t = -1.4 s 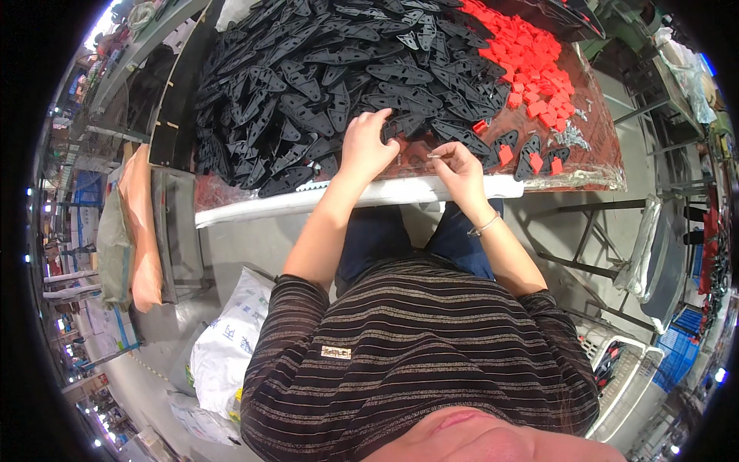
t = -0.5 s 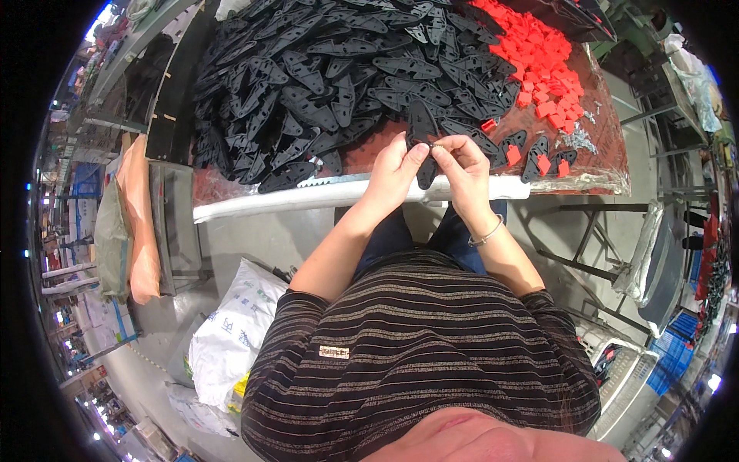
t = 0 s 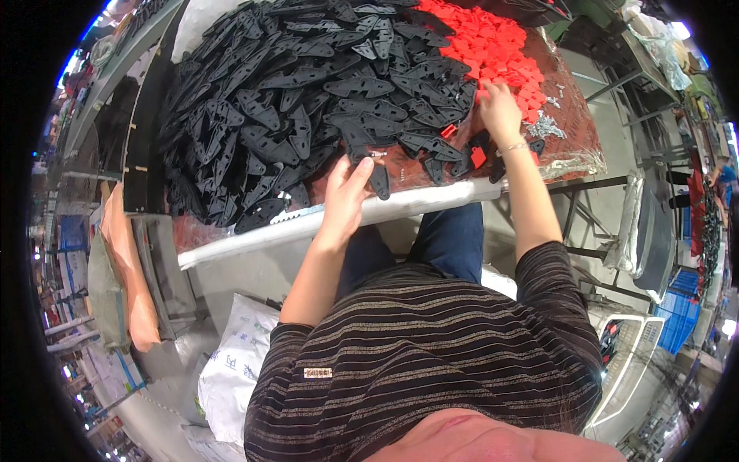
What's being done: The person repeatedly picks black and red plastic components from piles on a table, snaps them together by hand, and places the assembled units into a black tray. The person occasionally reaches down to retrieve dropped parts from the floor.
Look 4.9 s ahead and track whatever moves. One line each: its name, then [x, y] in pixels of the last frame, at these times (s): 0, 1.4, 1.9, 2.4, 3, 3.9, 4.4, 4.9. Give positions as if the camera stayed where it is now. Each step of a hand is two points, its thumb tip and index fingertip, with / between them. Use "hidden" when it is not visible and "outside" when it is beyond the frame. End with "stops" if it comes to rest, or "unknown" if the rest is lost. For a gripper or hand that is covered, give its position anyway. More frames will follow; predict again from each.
black plastic plate: [365, 155] [369, 162] [380, 161] [418, 174] [466, 158] [481, 149] stops
red plastic clip: hidden [389, 174] [391, 166] [419, 184] [476, 159] [489, 151] stops
black plastic plate: hidden hidden hidden hidden hidden [374, 123] [382, 149] [394, 160]
left hand: [368, 158]/[375, 152] [373, 164]/[377, 159] [393, 173]/[391, 157] [424, 190]/[405, 156] [395, 162]/[385, 147] [373, 137]/[365, 125] [382, 162]/[380, 140] [392, 169]/[389, 146]
right hand: [484, 95]/[486, 87] [396, 168]/[397, 161] [401, 163]/[408, 159] [420, 143]/[411, 144] [472, 125]/[476, 116] [401, 170]/[400, 164] [408, 156]/[407, 153] [407, 163]/[408, 160]

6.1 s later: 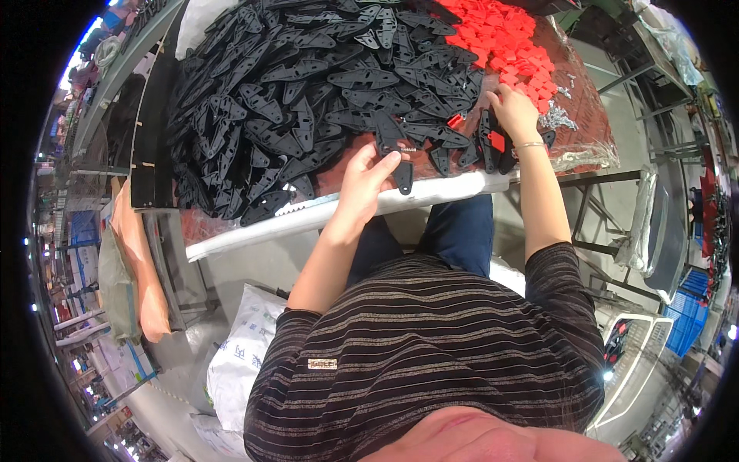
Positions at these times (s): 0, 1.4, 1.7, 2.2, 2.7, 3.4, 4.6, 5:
black plastic plate: [487, 139] [487, 139] [487, 139] [487, 139] [487, 139] [487, 139] [524, 129] [521, 135]
red plastic clip: [497, 141] [497, 141] [497, 141] [497, 141] [497, 141] [497, 141] [523, 136] [525, 137]
black plastic plate: [394, 150] [391, 161] [401, 165] [419, 172] [470, 152] [489, 138] [498, 124] [494, 127]
red plastic clip: hidden [423, 154] [425, 168] [418, 179] [479, 160] [491, 150] [499, 130] [502, 129]
left hand: [394, 152]/[399, 146] [405, 163]/[405, 146] [413, 169]/[412, 150] [429, 179]/[418, 143] [473, 149]/[470, 146] [489, 149]/[481, 111] [495, 133]/[489, 111] [412, 119]/[411, 108]
right hand: [496, 94]/[500, 91] [410, 152]/[419, 135] [424, 133]/[427, 102] [422, 136]/[418, 143] [505, 146]/[511, 133] [539, 150]/[552, 140] [512, 142]/[531, 127] [513, 101]/[516, 99]

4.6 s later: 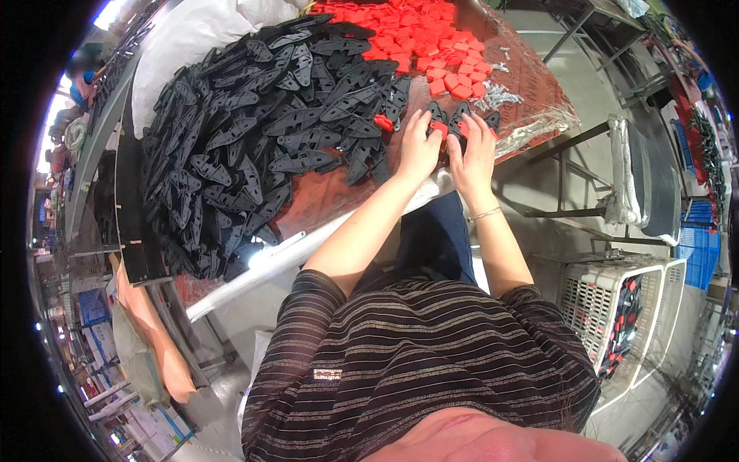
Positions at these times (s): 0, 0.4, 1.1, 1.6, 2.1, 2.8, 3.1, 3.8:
black plastic plate: hidden hidden [356, 158] [358, 172] [354, 167] [330, 175] stops
red plastic clip: hidden hidden hidden hidden hidden [370, 129] [358, 172] [354, 180]
small metal spring: hidden hidden [386, 158] [367, 165] [366, 164] [338, 170] [341, 174] hidden
left hand: [437, 132]/[426, 112] [347, 146]/[343, 135] [359, 160]/[357, 151] [356, 173]/[360, 167] [348, 168]/[356, 160] [327, 173]/[333, 168] [329, 179]/[332, 171] [347, 181]/[350, 172]
right hand: [453, 137]/[468, 116] [448, 94]/[451, 91] [392, 158]/[394, 152] [373, 169]/[375, 163] [382, 139]/[380, 131] [377, 137]/[376, 109] [363, 184]/[363, 154] [359, 193]/[362, 146]

